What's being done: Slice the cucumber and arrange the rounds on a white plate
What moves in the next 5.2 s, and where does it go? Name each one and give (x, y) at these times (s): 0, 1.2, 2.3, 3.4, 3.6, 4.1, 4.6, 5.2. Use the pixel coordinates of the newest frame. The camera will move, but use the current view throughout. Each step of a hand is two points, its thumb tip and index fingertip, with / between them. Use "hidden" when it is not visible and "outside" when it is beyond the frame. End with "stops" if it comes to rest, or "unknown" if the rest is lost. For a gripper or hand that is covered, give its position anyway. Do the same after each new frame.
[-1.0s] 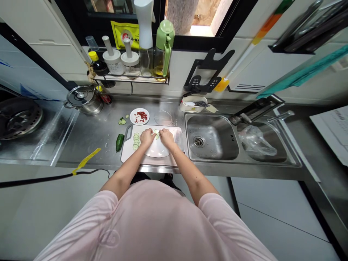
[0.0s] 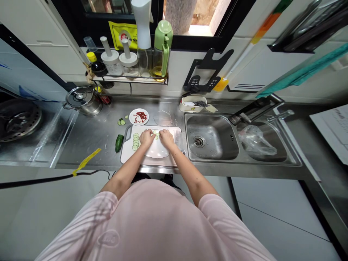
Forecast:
thin cucumber slice: (135, 147) (135, 147) (135, 147) (135, 147) (135, 147) (136, 147) (137, 146) (152, 143)
left hand: (155, 134)/(152, 134) (155, 134)/(152, 134) (152, 137)/(152, 136) (133, 149)/(131, 148) (134, 149)/(131, 148) (134, 148)/(132, 149) (136, 146)/(135, 144) (152, 146)/(150, 140)
right hand: (160, 135)/(160, 135) (161, 135)/(160, 135) (163, 143)/(161, 140) (163, 151)/(161, 148) (164, 151)/(162, 149) (164, 151)/(162, 149) (164, 150)/(162, 148) (155, 144)/(153, 141)

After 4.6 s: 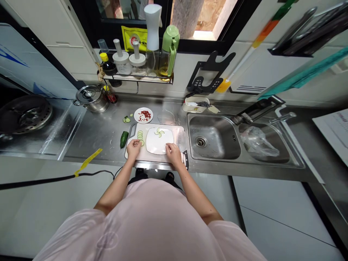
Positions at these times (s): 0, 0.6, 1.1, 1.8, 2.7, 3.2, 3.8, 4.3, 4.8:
thin cucumber slice: (141, 143) (156, 139) (158, 140) (162, 134) (167, 136) (168, 139) stops
left hand: (141, 142)/(139, 141) (157, 140)/(155, 136) (154, 136)/(153, 134) (161, 135)/(161, 132) (168, 134)/(166, 129) (168, 137)/(167, 132) (166, 139)/(167, 136) stops
right hand: (167, 147)/(165, 145) (160, 140)/(157, 137) (162, 137)/(160, 138) (166, 136)/(164, 138) (170, 136)/(169, 137) (171, 138)/(169, 139) (171, 141)/(170, 142) (170, 141)/(170, 142) (169, 143)/(169, 143)

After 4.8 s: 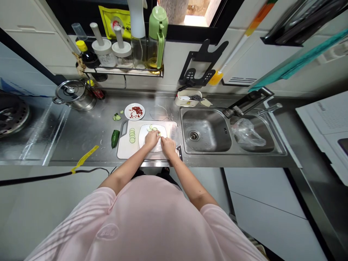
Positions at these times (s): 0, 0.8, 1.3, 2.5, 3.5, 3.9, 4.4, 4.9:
left hand: (160, 136)/(160, 133) (159, 136)/(160, 133) (159, 136)/(160, 133) (159, 135)/(160, 133) (160, 136)/(160, 133) (159, 135)/(159, 133) (150, 145)/(150, 143) (132, 144)/(131, 142)
right hand: (162, 140)/(162, 139) (162, 140)/(162, 139) (161, 140)/(162, 139) (162, 139)/(162, 138) (162, 139)/(162, 139) (162, 139)/(163, 137) (168, 144)/(168, 140) (168, 147)/(168, 144)

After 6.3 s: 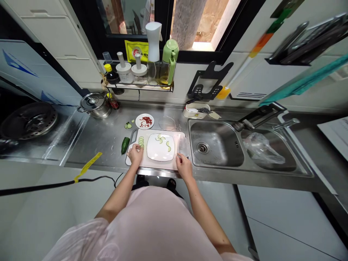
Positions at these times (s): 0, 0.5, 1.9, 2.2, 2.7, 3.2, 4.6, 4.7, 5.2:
thin cucumber slice: (141, 146) (151, 143) (159, 143) (158, 144) (158, 140) (156, 139) (166, 143) stops
left hand: (142, 148)/(140, 148) (151, 143)/(148, 140) (153, 139)/(159, 145) (157, 138)/(161, 140) (159, 142)/(157, 136) (160, 143)/(156, 135) (164, 146)/(163, 142) (164, 146)/(164, 143) (165, 147)/(166, 145)
right hand: (178, 158)/(176, 154) (173, 150)/(172, 148) (162, 140)/(161, 142) (162, 141)/(160, 143) (162, 142)/(162, 144) (162, 141)/(162, 144) (170, 142)/(170, 144) stops

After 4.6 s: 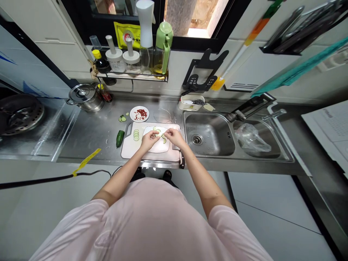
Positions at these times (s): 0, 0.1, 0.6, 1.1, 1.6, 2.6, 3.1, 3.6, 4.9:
left hand: (159, 137)/(159, 134) (160, 138)/(159, 135) (161, 139)/(161, 137) (161, 140)/(163, 138) (161, 141)/(165, 139) (161, 141)/(165, 139) (161, 141)/(165, 139) (161, 141)/(165, 140) (135, 140)/(133, 139)
right hand: (165, 134)/(165, 135) (165, 134)/(166, 136) (167, 136)/(167, 137) (167, 137)/(167, 136) (171, 135)/(172, 136) (170, 137)/(171, 138) (170, 137)/(171, 138) (172, 137)/(171, 138) (175, 145)/(173, 145)

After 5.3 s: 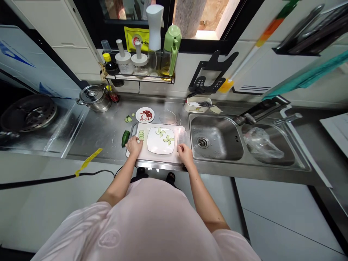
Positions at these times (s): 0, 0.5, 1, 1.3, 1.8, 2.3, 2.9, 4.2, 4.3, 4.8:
thin cucumber slice: (140, 139) (140, 138) (146, 135) (148, 135) (151, 135) (153, 136) (156, 136) (160, 140) (161, 141) (160, 144)
left hand: (141, 140)/(138, 140) (142, 138)/(140, 139) (146, 135)/(143, 135) (148, 136)/(145, 135) (151, 138)/(148, 136) (153, 136)/(150, 135) (155, 132)/(157, 134) (160, 141)/(159, 136) (160, 142)/(160, 137) (159, 146)/(158, 141)
right hand: (180, 147)/(177, 147) (179, 147)/(177, 148) (174, 145)/(172, 145) (167, 141)/(165, 141) (154, 135)/(151, 133) (156, 135)/(155, 136) (160, 134)/(159, 135) (163, 143)/(162, 144) (163, 144)/(162, 145) (162, 147)/(161, 149)

